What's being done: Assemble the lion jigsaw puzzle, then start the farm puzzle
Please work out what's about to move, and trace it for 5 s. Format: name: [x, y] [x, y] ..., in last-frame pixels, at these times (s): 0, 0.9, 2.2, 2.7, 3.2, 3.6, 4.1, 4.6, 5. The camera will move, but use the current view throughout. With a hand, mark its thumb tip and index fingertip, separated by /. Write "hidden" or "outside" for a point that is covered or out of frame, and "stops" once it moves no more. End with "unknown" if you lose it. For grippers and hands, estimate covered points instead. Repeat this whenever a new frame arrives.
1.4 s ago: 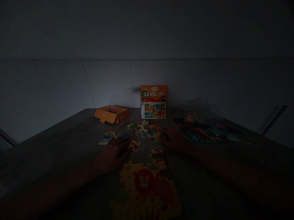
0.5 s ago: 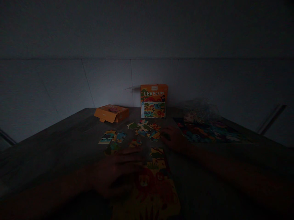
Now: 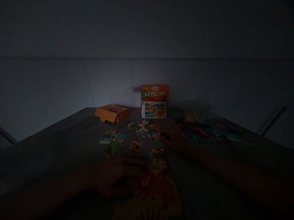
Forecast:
green treetop puzzle piece: [133, 125] [129, 124] [161, 148] stops
left hand: [131, 194]/[149, 174] [129, 196]/[149, 177] outside/[160, 191] outside/[159, 190] [131, 218]/[157, 191] outside/[158, 191] outside/[158, 191] unknown
right hand: [162, 138]/[160, 134] [127, 125]/[131, 124] [163, 144]/[157, 143] [163, 142]/[159, 143] [163, 143]/[158, 143] [164, 143]/[159, 143] [164, 143]/[158, 143] [163, 146]/[157, 139] [162, 147]/[159, 142]

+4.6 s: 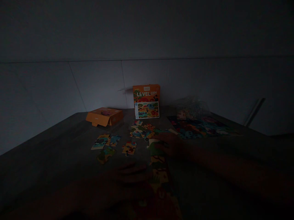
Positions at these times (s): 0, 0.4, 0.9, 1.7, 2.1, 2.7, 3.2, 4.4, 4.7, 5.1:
orange and red puzzle piece: [129, 149] [129, 149] [129, 149] [129, 149] [129, 149] [129, 149] [129, 149] [129, 149] [129, 149] [137, 151]
right hand: [157, 146]/[151, 139] [156, 146]/[153, 142] [156, 147]/[153, 144] [155, 149]/[153, 145] [155, 149]/[153, 144] [155, 149]/[152, 143] [156, 161]/[154, 163] [158, 168]/[153, 166] [157, 166]/[152, 164] [157, 166]/[152, 163]

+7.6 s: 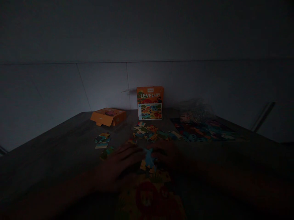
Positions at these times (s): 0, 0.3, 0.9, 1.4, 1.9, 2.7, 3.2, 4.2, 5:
orange and red puzzle piece: [131, 143] [130, 143] [130, 143] [130, 143] [130, 143] [130, 143] [130, 143] [116, 138] hidden
blue and yellow puzzle piece: [148, 159] [146, 160] [147, 159] [145, 154] [143, 150] [139, 147] [139, 147] [131, 141] [123, 139]
left hand: [134, 173]/[145, 157] [135, 176]/[146, 169] [133, 172]/[143, 168] [134, 169]/[141, 157] [135, 167]/[142, 156] [126, 150]/[128, 143] [116, 139]/[117, 134] [126, 149]/[129, 149] [122, 145]/[123, 146]
right hand: [152, 154]/[147, 149] [154, 158]/[145, 149] [157, 151]/[150, 152] [158, 152]/[153, 149] [157, 152]/[152, 149] [157, 152]/[152, 150] [158, 150]/[154, 147] [138, 140]/[142, 135] [142, 138]/[139, 135]

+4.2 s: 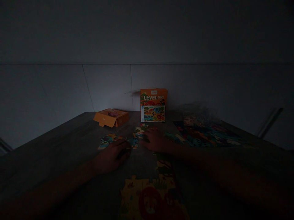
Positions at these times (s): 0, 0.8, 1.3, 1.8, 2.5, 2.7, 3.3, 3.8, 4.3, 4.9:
blue and yellow puzzle piece: [135, 143] [127, 140] stops
blue puzzle piece with orange edge: hidden hidden hidden hidden hidden hidden [141, 146] [143, 157] [143, 159] [147, 153]
left hand: [129, 152]/[132, 151] [125, 147]/[126, 148] [124, 146]/[124, 147] [124, 146]/[124, 147] [124, 146]/[125, 146] [124, 146]/[125, 146] [132, 167]/[141, 160] [131, 168]/[140, 162] [132, 167]/[137, 166] [141, 151]/[144, 147]
right hand: [141, 142]/[144, 137] [145, 141]/[142, 137] [144, 141]/[137, 134] [145, 142]/[138, 134] [137, 137]/[133, 133] [137, 139]/[136, 136] [146, 153]/[143, 146] [154, 144]/[147, 144] [155, 146]/[148, 148] [158, 140]/[152, 141]

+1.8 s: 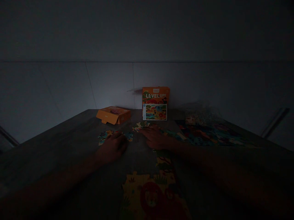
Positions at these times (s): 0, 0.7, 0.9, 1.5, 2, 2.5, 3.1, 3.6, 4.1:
blue puzzle piece with orange edge: hidden hidden hidden [142, 144] [145, 154] [145, 155] [148, 150] [149, 148] [153, 149]
left hand: [126, 143]/[126, 144] [126, 143]/[127, 143] [126, 143]/[127, 143] [133, 163]/[143, 156] [133, 163]/[141, 158] [134, 163]/[139, 162] [142, 148]/[146, 145] [146, 152]/[144, 143] [149, 153]/[155, 151]
right hand: [146, 140]/[140, 132] [139, 135]/[135, 131] [139, 136]/[137, 134] [147, 150]/[144, 143] [156, 142]/[149, 142] [156, 144]/[149, 146] [160, 138]/[154, 139] stops

